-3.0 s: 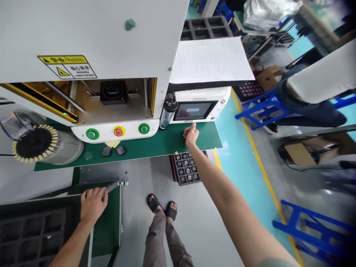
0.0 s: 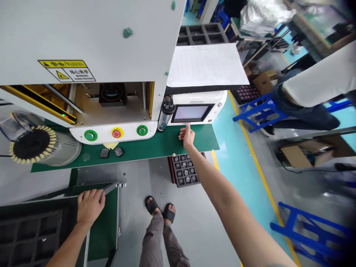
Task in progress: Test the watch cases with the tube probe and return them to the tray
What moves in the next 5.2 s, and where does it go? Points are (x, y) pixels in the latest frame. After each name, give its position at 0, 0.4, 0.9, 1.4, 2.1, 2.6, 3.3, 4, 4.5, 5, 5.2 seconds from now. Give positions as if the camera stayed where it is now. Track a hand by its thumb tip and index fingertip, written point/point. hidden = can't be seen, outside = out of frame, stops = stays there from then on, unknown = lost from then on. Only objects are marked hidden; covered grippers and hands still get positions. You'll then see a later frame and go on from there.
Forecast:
left hand: (102, 193)/(103, 192) (102, 193)/(102, 192) (102, 192)/(102, 192) (103, 192)/(102, 191) (103, 192)/(103, 191) (103, 192)/(103, 191) (103, 193)/(106, 195) (89, 137)/(96, 145) (98, 140)/(98, 146) stops
right hand: (189, 122)/(182, 131) (190, 121)/(182, 131) (193, 116)/(185, 127) (205, 111)/(196, 123) (210, 106)/(201, 119) (210, 104)/(202, 117) (180, 136)/(179, 144) (136, 134)/(142, 142) (140, 136)/(147, 141) unknown

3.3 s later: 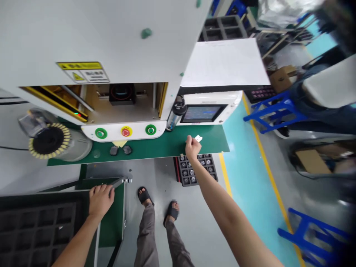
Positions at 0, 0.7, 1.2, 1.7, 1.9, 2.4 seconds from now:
left hand: (113, 189)/(115, 190) (100, 135)/(106, 142) (108, 138)/(108, 144) (106, 136)/(108, 144) (106, 136)/(108, 144) (101, 136)/(107, 144)
right hand: (189, 136)/(188, 144) (146, 133)/(150, 141) (149, 134)/(155, 140) unknown

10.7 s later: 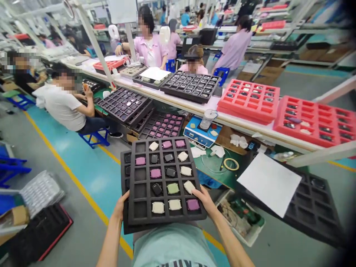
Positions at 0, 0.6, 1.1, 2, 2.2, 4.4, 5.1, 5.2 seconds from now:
stack of black foam trays with watch cases: (161, 182) (164, 154) (177, 148) (128, 158) (111, 165) (120, 154) (135, 161) (134, 162)
purple watch case: (180, 143) (197, 131) (205, 129) (146, 131) (121, 141) (126, 136) (141, 139) (140, 140)
left hand: (132, 192)/(138, 190) (142, 152)/(145, 155) (150, 144)/(153, 146) (106, 164)/(110, 165) (92, 175)/(96, 175) unknown
right hand: (191, 191)/(187, 183) (190, 167)/(190, 163) (198, 161)/(196, 160) (145, 160)/(147, 159) (127, 162)/(128, 162) (135, 151)/(135, 149) (147, 155)/(147, 154) (147, 156)/(147, 154)

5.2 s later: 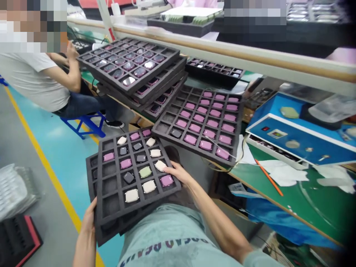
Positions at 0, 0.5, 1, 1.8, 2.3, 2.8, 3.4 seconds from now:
stack of black foam trays with watch cases: (132, 178) (136, 181) (135, 182) (133, 184) (130, 184) (120, 180) (126, 175)
purple watch case: (146, 133) (146, 136) (145, 137) (139, 140) (137, 137) (124, 162) (134, 159)
left hand: (103, 196)/(109, 192) (102, 200)/(110, 196) (99, 188)/(95, 183) (91, 188)/(83, 187) (105, 172)/(102, 166) (125, 164)/(126, 158) (131, 162)/(134, 160)
right hand: (163, 169)/(160, 164) (162, 174)/(160, 169) (151, 153)/(148, 146) (139, 142)/(139, 139) (135, 140)/(134, 138) (125, 163)/(128, 160) (135, 160)/(136, 163)

